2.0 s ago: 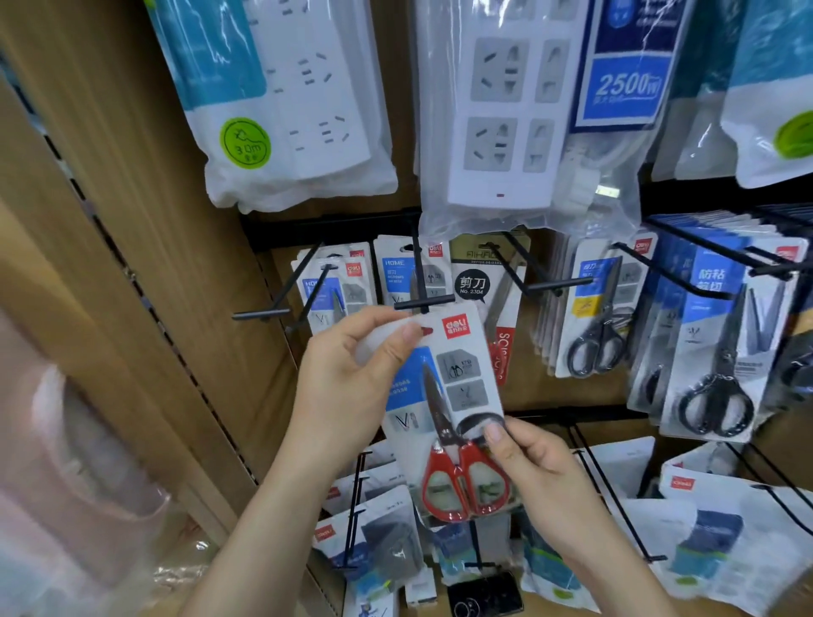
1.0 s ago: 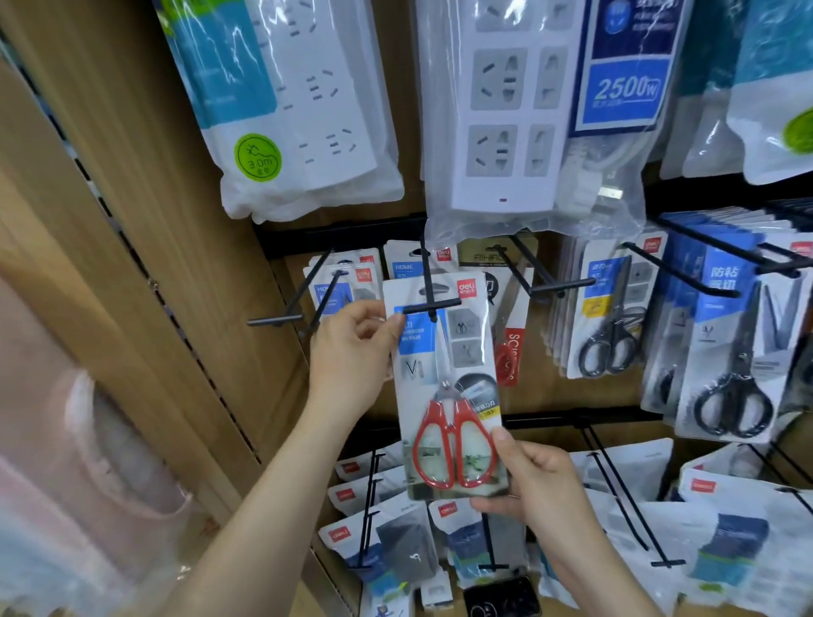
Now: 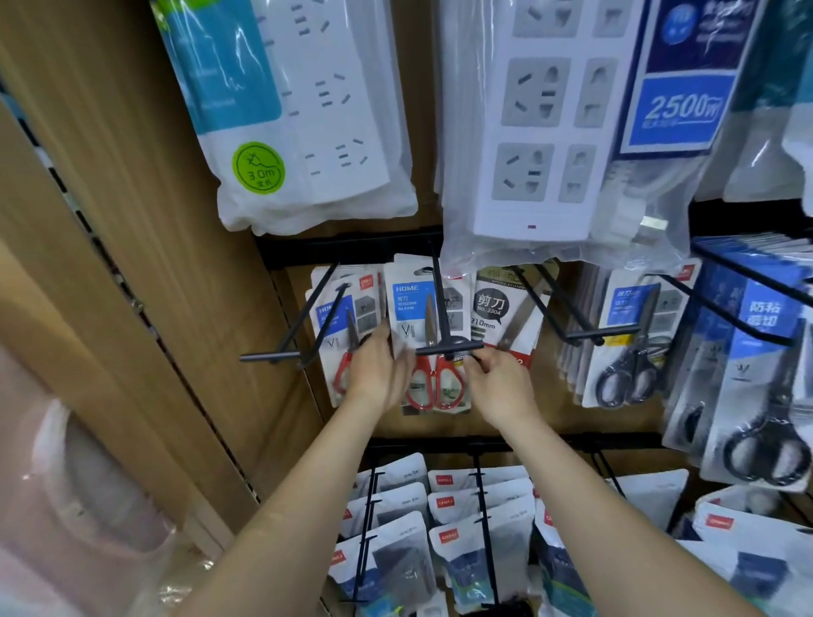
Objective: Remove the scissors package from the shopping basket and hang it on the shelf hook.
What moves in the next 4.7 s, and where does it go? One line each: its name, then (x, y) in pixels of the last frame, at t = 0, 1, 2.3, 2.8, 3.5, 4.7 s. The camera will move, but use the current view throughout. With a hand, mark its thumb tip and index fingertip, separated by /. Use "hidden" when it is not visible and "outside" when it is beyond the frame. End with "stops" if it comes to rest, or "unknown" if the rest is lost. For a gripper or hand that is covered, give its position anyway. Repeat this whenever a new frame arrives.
left hand: (409, 348)/(399, 340) (346, 506)/(368, 500) outside outside outside outside
right hand: (469, 353)/(457, 356) (472, 443)/(458, 443) outside outside outside outside

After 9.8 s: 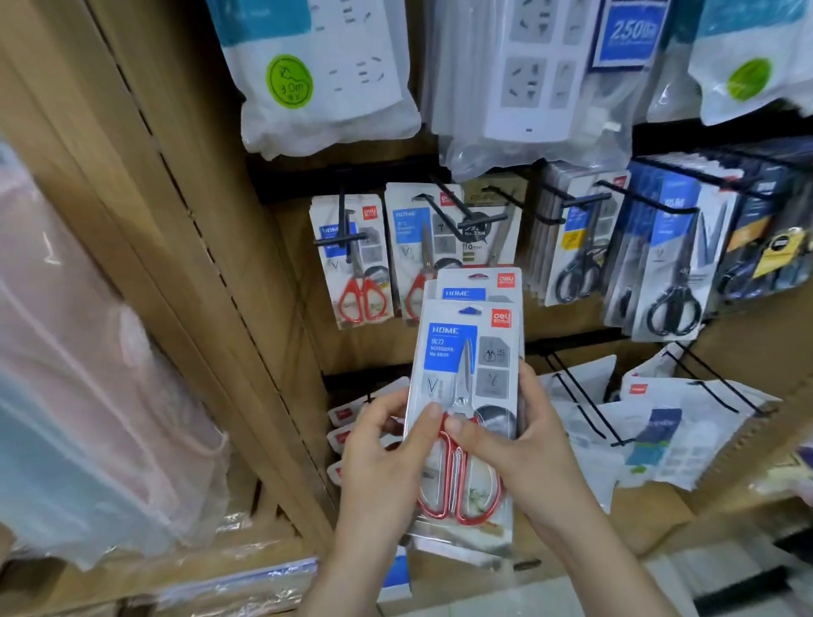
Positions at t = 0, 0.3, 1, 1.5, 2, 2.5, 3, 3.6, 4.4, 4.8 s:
red-handled scissors package: (464, 426) (436, 396) (397, 386) (360, 367) (343, 324) (351, 263) (344, 229) (344, 229) (344, 229) hidden
red-handled scissors package: hidden (484, 438) (487, 426) (459, 432) (465, 426) (469, 430) (418, 401) (394, 373) (373, 354) (352, 308)
red-handled scissors package: (483, 288) (500, 319) (503, 297) (483, 291) (494, 294) (489, 293) (488, 352) (473, 384) (448, 385) (480, 382)
left hand: (440, 402)/(432, 389) (394, 383)/(418, 387) (356, 386)/(368, 389) (320, 365)/(321, 356) (322, 341)/(337, 299) (363, 307)/(348, 270) (393, 381)/(395, 382) (371, 361)/(346, 335) (350, 283)/(330, 253) (337, 304)/(317, 250)
right hand: (444, 430)/(468, 365) (486, 380)/(473, 354) (490, 405)/(494, 357) (467, 401)/(473, 354) (480, 391)/(480, 353) (479, 387)/(491, 340) (476, 373)/(482, 337) (441, 441)/(446, 426) (423, 414)/(409, 409) (474, 404)/(486, 348)

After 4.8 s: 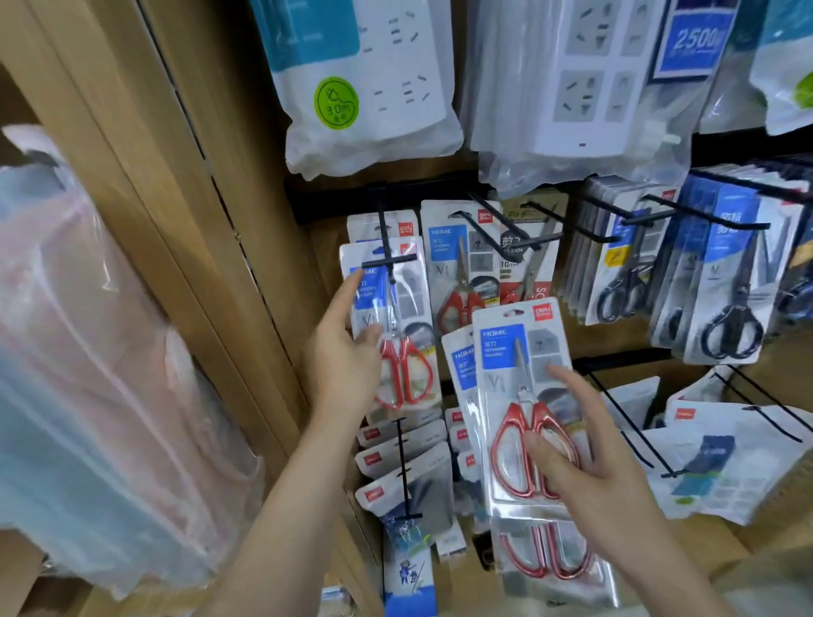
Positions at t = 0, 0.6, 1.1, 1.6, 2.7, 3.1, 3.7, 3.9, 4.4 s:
red-handled scissors package: (391, 328) (391, 271) (391, 271) (391, 271) (391, 271) (391, 271) (391, 271) hidden hidden
red-handled scissors package: (531, 410) (540, 389) (483, 391) (448, 432) (521, 430) (480, 394) (464, 364) (449, 336) (413, 284)
red-handled scissors package: hidden hidden hidden (596, 441) (536, 376) (523, 402) (525, 382) (520, 382) (540, 368)
red-handled scissors package: hidden hidden hidden hidden hidden (545, 524) (557, 501) (552, 500) (583, 488)
left hand: (375, 323)/(356, 269) (461, 364)/(444, 341) (457, 406)/(457, 389) (417, 434)/(392, 382) (465, 430)/(476, 437) (402, 417)/(430, 427) (375, 383)/(395, 390) (374, 347)/(358, 305) (378, 313)/(377, 273)
right hand: (524, 433)/(538, 373) (535, 430)/(574, 356) (527, 422)/(502, 397) (616, 407)/(592, 405) (550, 430)/(524, 427) (514, 437)/(507, 405) (510, 410)/(506, 402) (502, 430)/(497, 410) (543, 415)/(563, 334)

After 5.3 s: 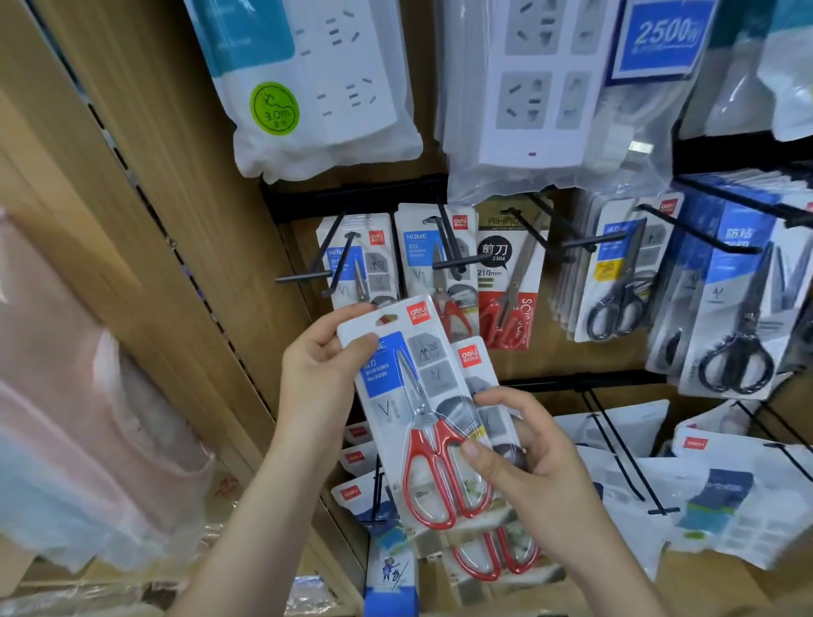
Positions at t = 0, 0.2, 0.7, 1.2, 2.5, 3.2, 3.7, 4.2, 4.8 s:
red-handled scissors package: (426, 420) (393, 417) (359, 407) (345, 386) (337, 261) (337, 261) hidden hidden hidden
red-handled scissors package: (498, 490) (478, 492) (442, 539) (431, 463) (411, 416) (361, 387) (357, 351) (365, 291) (340, 296)
left hand: (369, 327)/(369, 312) (342, 313)/(343, 302) (315, 284)/(318, 290) (328, 339)/(298, 304) (372, 318)/(373, 313) (317, 272)/(320, 265) (326, 287)/(322, 293) (336, 263)/(338, 270) (334, 392)/(346, 394)
right hand: (461, 450)/(466, 406) (449, 444)/(443, 433) (419, 423)/(407, 461) (426, 434)/(412, 428) (456, 446)/(435, 452) (429, 445)/(400, 458) (418, 429)/(408, 419) (430, 419)/(420, 396) (452, 454)/(432, 445)

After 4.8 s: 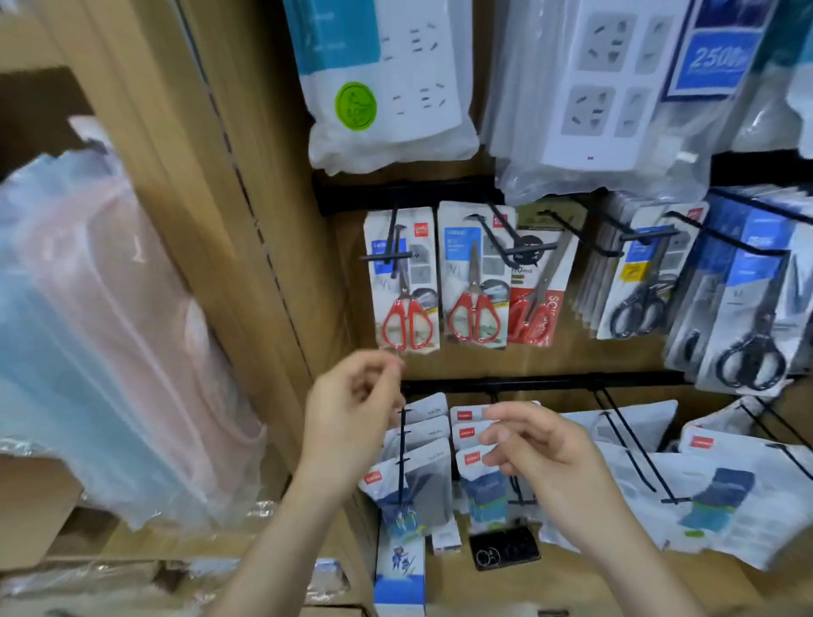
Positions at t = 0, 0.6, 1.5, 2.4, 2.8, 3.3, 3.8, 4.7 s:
left hand: (393, 368)/(406, 370) outside outside outside outside outside outside outside
right hand: (499, 429)/(482, 420) outside outside outside outside outside outside outside

